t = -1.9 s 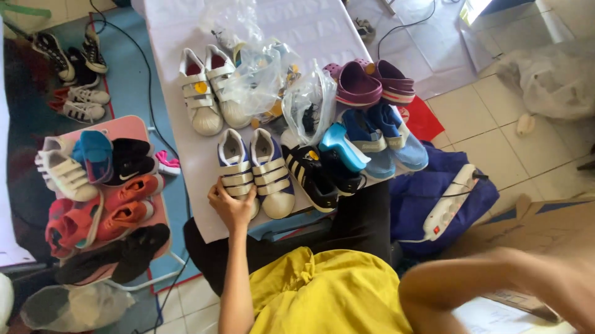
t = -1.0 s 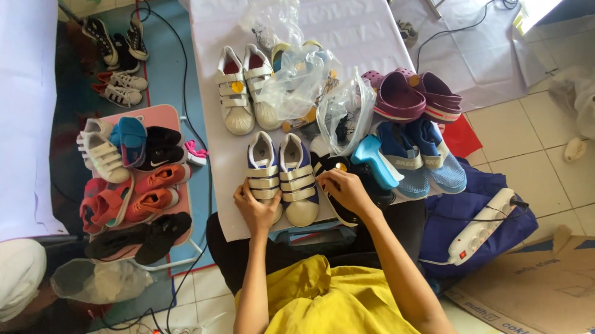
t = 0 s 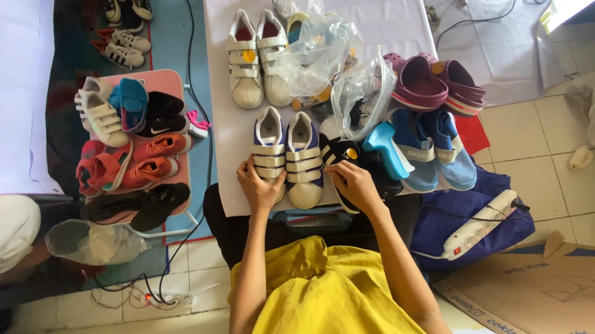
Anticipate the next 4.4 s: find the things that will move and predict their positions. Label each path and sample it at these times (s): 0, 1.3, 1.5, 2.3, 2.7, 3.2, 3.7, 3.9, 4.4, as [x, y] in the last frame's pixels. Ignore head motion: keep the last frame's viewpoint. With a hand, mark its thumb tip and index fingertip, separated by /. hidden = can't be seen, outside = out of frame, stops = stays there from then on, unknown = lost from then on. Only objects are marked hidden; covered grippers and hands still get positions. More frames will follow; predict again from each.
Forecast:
clear plastic bag of round tags: [316, 58] [316, 58] [316, 58] [324, 66] [329, 55] [302, 73] [312, 71] stops
left hand: [286, 174]/[253, 155] [335, 138]/[337, 127] [328, 108]/[315, 87] [316, 97]/[282, 54] [315, 73]/[318, 70] [303, 89]/[303, 63] [324, 69]/[318, 64] [311, 72]/[311, 68] [307, 75]/[306, 75]
right hand: [332, 172]/[328, 174] [334, 167]/[327, 167] [347, 160]/[340, 159] [345, 147]/[337, 143] [347, 149]/[338, 146] [341, 151]/[334, 147] stops

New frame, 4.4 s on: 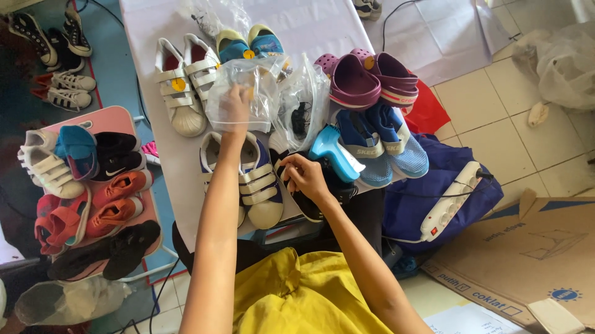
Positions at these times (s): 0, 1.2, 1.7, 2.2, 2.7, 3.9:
clear plastic bag of round tags: [245, 93] [243, 93] [230, 93] stops
round yellow tag: hidden hidden [239, 147] [242, 164] [255, 168] [257, 145]
left hand: [247, 93]/[245, 93] [249, 100]/[243, 105] [240, 144]/[241, 143] [243, 168]/[246, 164] [256, 170]/[257, 162] [260, 147]/[255, 136]
right hand: [289, 166]/[281, 164] [291, 166]/[283, 163] [292, 167]/[283, 164] [295, 170]/[285, 166] [328, 165]/[337, 144] [325, 170]/[338, 147]

